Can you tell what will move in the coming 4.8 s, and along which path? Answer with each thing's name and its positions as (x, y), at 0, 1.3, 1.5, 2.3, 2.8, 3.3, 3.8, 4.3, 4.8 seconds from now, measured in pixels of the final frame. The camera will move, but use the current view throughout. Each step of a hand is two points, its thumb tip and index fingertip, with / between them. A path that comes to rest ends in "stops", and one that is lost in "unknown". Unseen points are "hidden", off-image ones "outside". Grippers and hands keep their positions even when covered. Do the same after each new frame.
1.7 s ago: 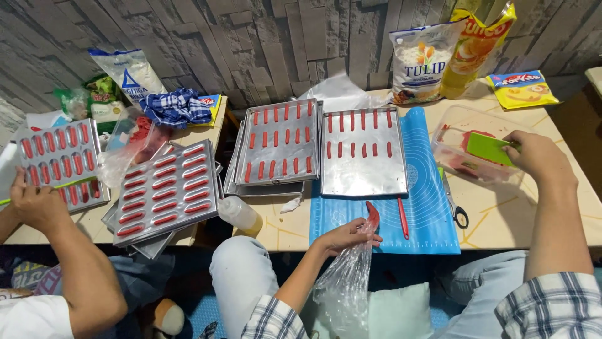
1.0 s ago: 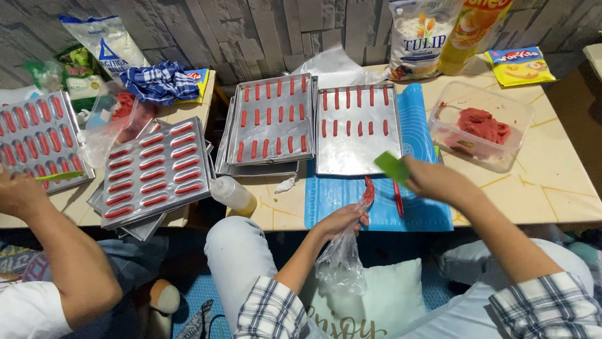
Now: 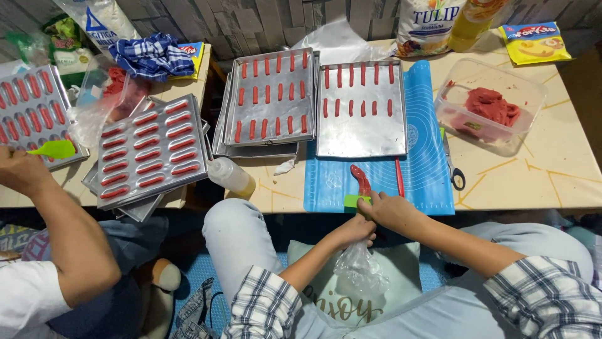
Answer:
green plastic dough scraper: (358, 202) (353, 199) (351, 198) (486, 120) (467, 102) stops
clear piping bag with red dough: (361, 245) (366, 261) (366, 259) (359, 244) (361, 232) (382, 228) (418, 211) (415, 197) (350, 140)
left hand: (373, 227)/(380, 220) (378, 247)/(373, 237) (377, 247)/(372, 236) (373, 238)/(374, 227) (371, 239)/(368, 218) (364, 230)/(361, 210) (329, 178)/(324, 157) (334, 186)/(338, 168) (332, 189)/(338, 172)
right hand: (379, 207)/(363, 199) (369, 207)/(352, 199) (373, 207)/(349, 198) (498, 127)/(505, 101) (371, 182)/(371, 198) (369, 168)/(369, 175) (372, 138)/(374, 159) (357, 135)/(367, 155) (340, 139)/(356, 147)

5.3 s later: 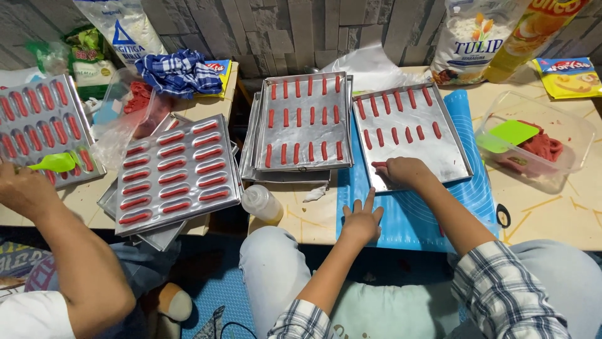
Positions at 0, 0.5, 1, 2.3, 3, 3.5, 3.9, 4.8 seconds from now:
clear piping bag with red dough: (382, 166) (381, 165) (382, 170) (385, 181) (465, 201) (466, 202) (464, 202) (491, 195)
right hand: (377, 167)/(390, 176) (385, 173)/(392, 174) (381, 175)/(391, 178) (386, 185)/(393, 183) (386, 186)/(395, 185) (394, 186)/(399, 188) (392, 187)/(397, 187) (405, 172)/(406, 167)

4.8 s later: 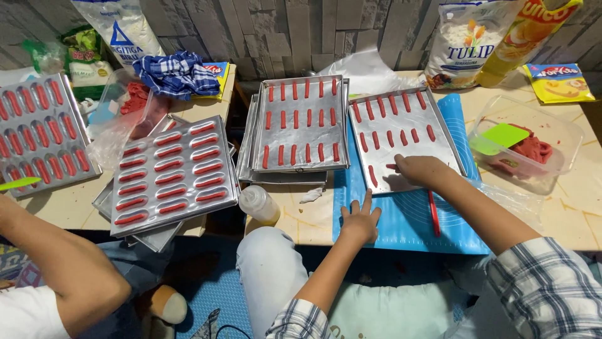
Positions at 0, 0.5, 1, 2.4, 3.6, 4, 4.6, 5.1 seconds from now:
clear piping bag with red dough: (485, 196) (458, 191) (459, 195) (456, 196) (478, 200) stops
right hand: (402, 173)/(402, 169) (401, 147)/(393, 168) (398, 172)/(395, 172) (396, 162)/(390, 169) (387, 167)/(394, 171) (388, 171)/(394, 176) (386, 178)/(394, 186) (387, 182)/(393, 188)

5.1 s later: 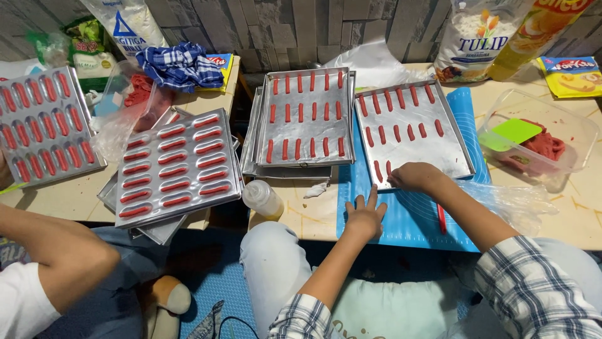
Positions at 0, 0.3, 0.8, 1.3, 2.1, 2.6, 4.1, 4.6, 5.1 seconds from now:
clear piping bag with red dough: (489, 200) (486, 196) (485, 197) (485, 198) (486, 203) (484, 209) (501, 207) (519, 198) (502, 196)
left hand: (378, 226)/(380, 209) (378, 225)/(380, 210) (378, 226)/(381, 211) (378, 226)/(380, 209) (377, 226)/(381, 210) (377, 226)/(381, 210) (375, 227)/(382, 207) (388, 218)/(389, 198) (459, 263)/(452, 229)
right hand: (392, 178)/(398, 184) (397, 179)/(400, 174) (400, 182)/(395, 170) (404, 184)/(393, 172) (396, 183)/(394, 176) (394, 186)/(398, 175) (406, 185)/(400, 181) (419, 177)/(411, 172) (490, 139)/(480, 110)

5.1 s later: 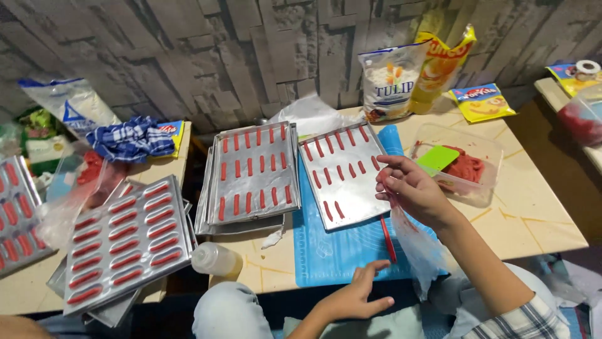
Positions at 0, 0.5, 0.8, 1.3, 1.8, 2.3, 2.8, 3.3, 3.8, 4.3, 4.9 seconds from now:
green plastic dough scraper: (435, 160) (435, 160) (435, 160) (435, 160) (435, 160) (435, 160) (431, 156) (430, 151) (473, 139) (502, 118) (529, 116)
clear piping bag with red dough: (410, 231) (423, 257) (437, 229) (397, 228) (421, 258) (403, 248) (399, 244) (396, 244) (397, 247) (402, 253) (406, 265)
left hand: (391, 300)/(387, 264) (390, 296)/(398, 275) (387, 286)/(394, 284) (383, 287)/(368, 247) (381, 287)/(382, 273) (367, 261)/(366, 252) (358, 247)/(361, 246) (358, 248)/(361, 245) (350, 243)/(357, 242) (350, 244)/(356, 243) (355, 253)/(360, 249)
right hand: (389, 182)/(378, 158) (424, 181)/(418, 160) (460, 161)/(457, 144) (414, 154)/(407, 135) (466, 190)/(461, 181) (455, 164)/(454, 162) (439, 164)/(437, 161) (440, 158)/(433, 151) (467, 151)/(484, 143) (517, 136)/(528, 108) (524, 128)/(535, 113)

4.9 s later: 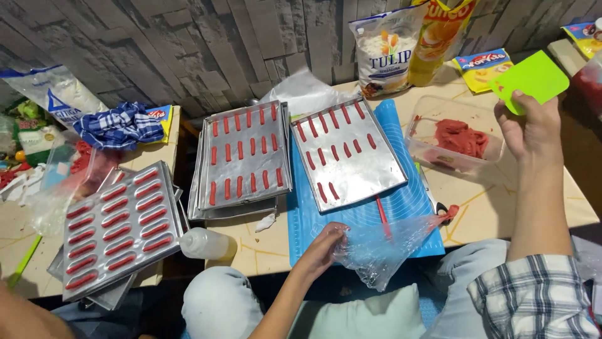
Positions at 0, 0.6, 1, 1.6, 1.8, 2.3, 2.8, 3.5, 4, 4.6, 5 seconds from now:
green plastic dough scraper: (529, 82) (459, 127) (460, 138) (458, 128) (459, 129) (460, 117) (450, 119) (455, 120) (452, 123) (438, 118) (448, 110)
clear piping bag with red dough: (388, 245) (383, 245) (382, 243) (383, 240) (386, 219) (460, 162) (460, 162) (460, 162) (460, 162) (460, 162) (423, 185)
clear plastic tub of red dough: (455, 137) (455, 137) (455, 137) (455, 137) (455, 137) (462, 123) (459, 122) (457, 122) (456, 124) (462, 124) (454, 126)
left hand: (341, 233)/(347, 229) (341, 235)/(347, 231) (341, 233)/(346, 230) (338, 228)/(344, 224) (343, 202)/(345, 198) (413, 152)/(431, 137) (421, 139)/(425, 139) (426, 136)/(427, 137) (427, 142)/(424, 140) (404, 143)/(415, 128) (379, 156)/(383, 149)
right hand: (520, 96)/(534, 79) (472, 115)/(481, 110) (473, 143)/(486, 113) (467, 129)/(474, 120) (474, 129)/(476, 123) (468, 113)/(468, 117) (463, 104)/(464, 105) (467, 105)/(467, 111) (464, 111)/(463, 116) (448, 108)/(442, 112) (463, 102)/(454, 105)

